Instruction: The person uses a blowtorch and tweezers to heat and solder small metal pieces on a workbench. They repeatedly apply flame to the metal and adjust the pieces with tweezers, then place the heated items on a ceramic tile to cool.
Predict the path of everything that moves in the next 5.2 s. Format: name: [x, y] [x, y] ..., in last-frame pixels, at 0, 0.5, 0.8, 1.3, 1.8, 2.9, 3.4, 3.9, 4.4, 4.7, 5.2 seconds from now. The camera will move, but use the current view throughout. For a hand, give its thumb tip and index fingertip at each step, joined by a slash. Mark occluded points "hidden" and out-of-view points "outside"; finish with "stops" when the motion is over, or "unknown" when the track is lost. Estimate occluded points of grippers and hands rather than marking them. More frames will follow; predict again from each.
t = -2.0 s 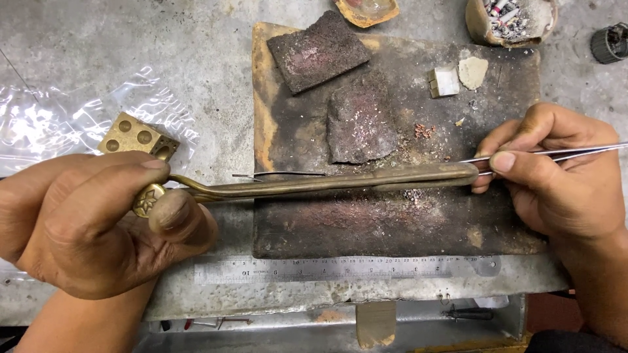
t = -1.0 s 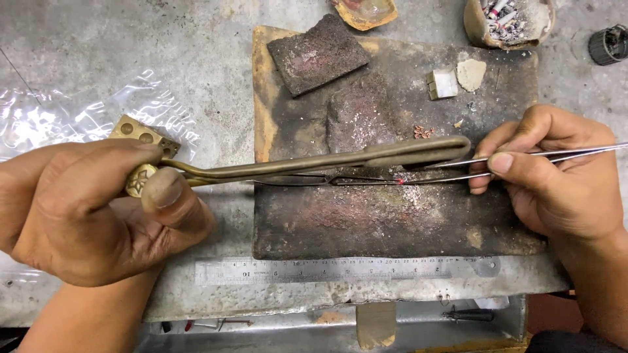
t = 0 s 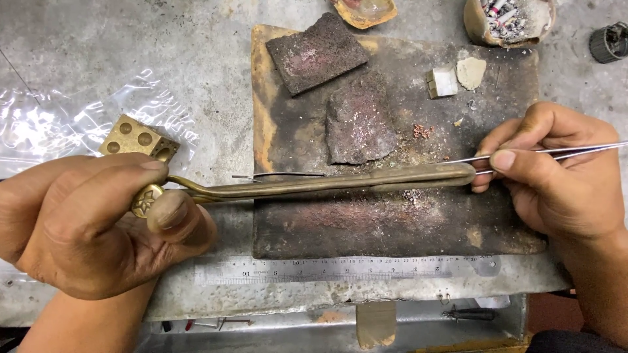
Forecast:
brass blowtorch: [263, 189] [265, 186] [266, 185] [263, 178] hidden outside outside hidden hidden hidden hidden
long silver tweezers: [525, 158] [526, 157] [526, 157] [528, 157] [528, 103] [538, 119] [554, 116] [535, 126] [533, 124] [534, 125] [529, 132]
dark cross-locking tweezers: [314, 175] [314, 175] [314, 175] [314, 175] [314, 175] [325, 190] [327, 181] stops
left hand: [166, 183]/[144, 163] [165, 182]/[147, 159] [168, 186]/[147, 164] [157, 175]/[142, 155] unknown
right hand: [494, 159]/[523, 157] [494, 159]/[522, 157] [495, 159]/[522, 157] [499, 157]/[523, 156] [510, 115]/[526, 88] [498, 133]/[496, 126] [516, 126]/[513, 124] [497, 134]/[503, 127] [508, 130]/[511, 122] [507, 134]/[508, 125] [512, 139]/[513, 128]

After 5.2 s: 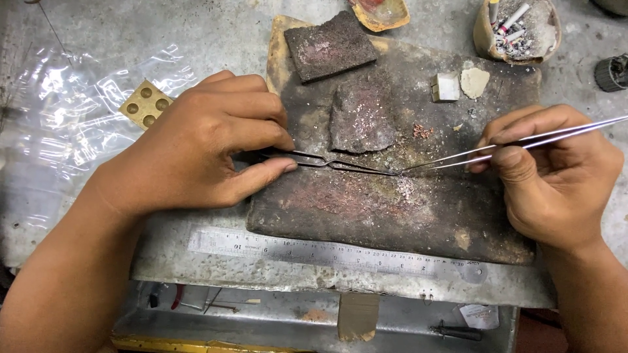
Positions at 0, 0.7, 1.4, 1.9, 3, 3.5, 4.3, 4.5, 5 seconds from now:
brass blowtorch: hidden hidden hidden outside outside [203, 91] [220, 117] [214, 112] [210, 111]
long silver tweezers: [518, 145] [518, 160] [532, 147] outside outside [522, 287] [469, 257] [589, 219] outside
red lighter: hidden hidden hidden [596, 215] [620, 292] [497, 232] [443, 204] [537, 179] [559, 190]
left hand: [299, 160]/[285, 155] [300, 157]/[269, 161] [296, 161]/[283, 153] outside unknown
right hand: [501, 150]/[505, 141] [489, 162]/[513, 150] [516, 147]/[526, 136] outside [622, 303]/outside [520, 237]/[460, 194] [449, 201]/[451, 173] [521, 184]/[544, 142] outside

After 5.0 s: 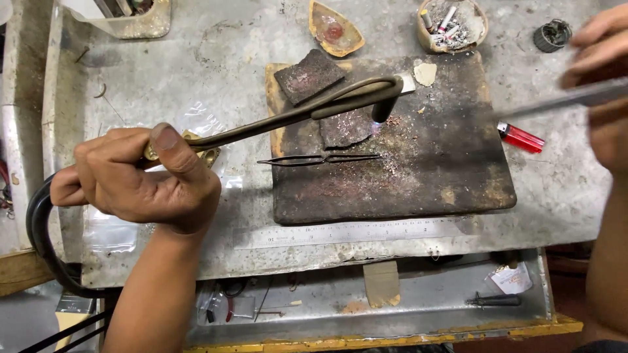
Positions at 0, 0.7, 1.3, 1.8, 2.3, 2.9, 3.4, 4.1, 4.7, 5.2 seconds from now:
brass blowtorch: [234, 134] [273, 163] [275, 171] [273, 169] [270, 168] [236, 143] [238, 121] [245, 121] stops
long silver tweezers: [574, 98] [503, 112] [495, 119] [493, 119] [494, 117] [471, 78] [453, 64] [443, 70] stops
left hand: [151, 130]/[157, 150] [202, 154]/[202, 163] [207, 170]/[201, 160] [207, 162]/[197, 161] [202, 162]/[194, 160] [152, 141]/[157, 155] [161, 119]/[159, 128] [178, 123]/[171, 125] [183, 126]/[173, 129] [184, 127]/[171, 125]
right hand: [624, 69]/[578, 63] [460, 140]/[475, 121] [457, 144]/[474, 123] [456, 140]/[475, 123] [455, 139]/[473, 123] [445, 91]/[464, 72] [428, 75]/[449, 59] stops

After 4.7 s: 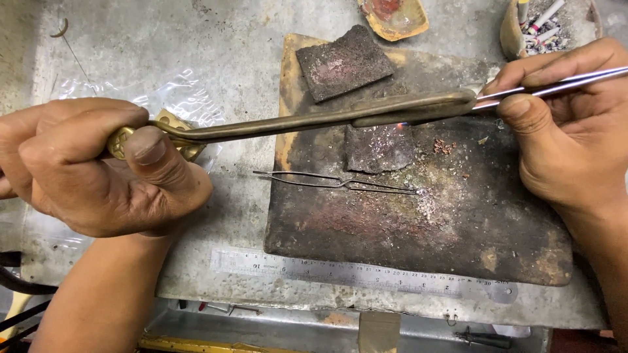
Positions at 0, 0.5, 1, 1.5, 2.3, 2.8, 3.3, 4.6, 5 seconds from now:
brass blowtorch: [247, 127] [248, 128] [246, 129] [257, 171] [269, 183] [267, 181] [267, 184] [271, 192] [270, 193]
long silver tweezers: [535, 92] [535, 92] [535, 92] [546, 127] [544, 146] [548, 143] [546, 146] stops
left hand: [142, 129]/[135, 119] [142, 132]/[132, 114] [135, 133]/[129, 115] [157, 159]/[153, 149] [174, 169]/[164, 163] [172, 167]/[166, 157] [170, 172]/[161, 161] [172, 199]/[160, 163] [173, 204]/[160, 162]
right hand: [508, 93]/[546, 76] [509, 93]/[544, 77] [514, 97]/[549, 78] [527, 142]/[551, 115] [528, 157]/[549, 131] [523, 156]/[548, 130] [523, 163]/[544, 134] stops

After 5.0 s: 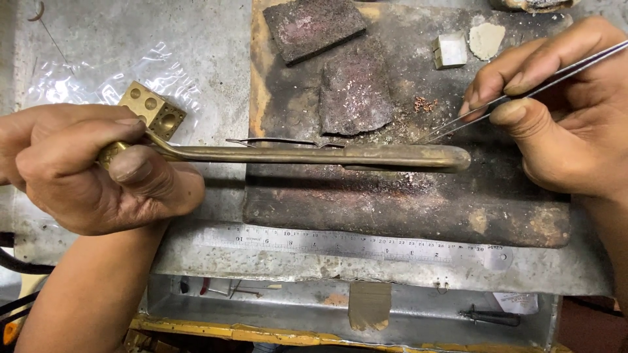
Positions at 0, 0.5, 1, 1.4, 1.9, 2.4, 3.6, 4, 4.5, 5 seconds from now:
brass blowtorch: [240, 154] [240, 151] [240, 148] [240, 149] [240, 148] [236, 141] [240, 149] [239, 148] [236, 136] [239, 142]
left hand: [129, 157]/[123, 123] [128, 153]/[123, 121] [127, 147]/[124, 119] [128, 142]/[123, 118] [129, 143]/[129, 119] [127, 136]/[130, 111] [129, 143]/[129, 119] [131, 145]/[131, 117] [128, 131]/[132, 106] [130, 134]/[132, 113]

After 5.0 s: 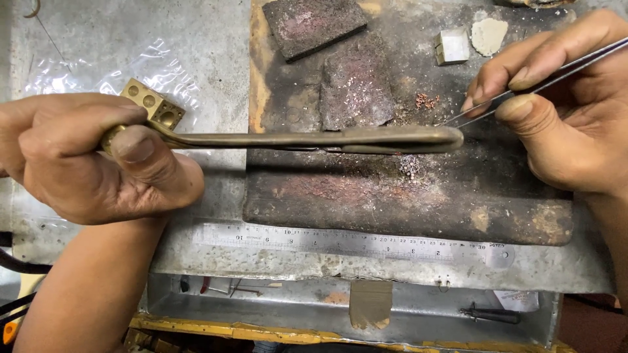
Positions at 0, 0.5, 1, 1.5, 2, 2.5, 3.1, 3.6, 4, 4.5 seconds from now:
brass blowtorch: [238, 140] [240, 146] [240, 145] [241, 144] [239, 141] [240, 141] [235, 134] [222, 108] [222, 102] [260, 160]
long silver tweezers: [530, 87] [531, 86] [533, 85] [534, 85] [534, 85] [534, 85] [534, 84] [554, 48] [544, 50] [529, 71]
left hand: [128, 133]/[130, 111] [126, 137]/[126, 116] [131, 137]/[128, 113] [130, 137]/[127, 117] [130, 134]/[127, 114] [138, 129]/[130, 112] [127, 122]/[128, 106] [96, 90]/[116, 91] [111, 83]/[115, 85] [187, 156]/[166, 136]
right hand: [513, 106]/[537, 72] [510, 106]/[534, 72] [511, 106]/[535, 72] [511, 106]/[535, 72] [510, 106]/[531, 74] [511, 105]/[535, 71] [510, 105]/[534, 72] [559, 47]/[544, 39] [530, 67]/[521, 57] [504, 92]/[508, 81]

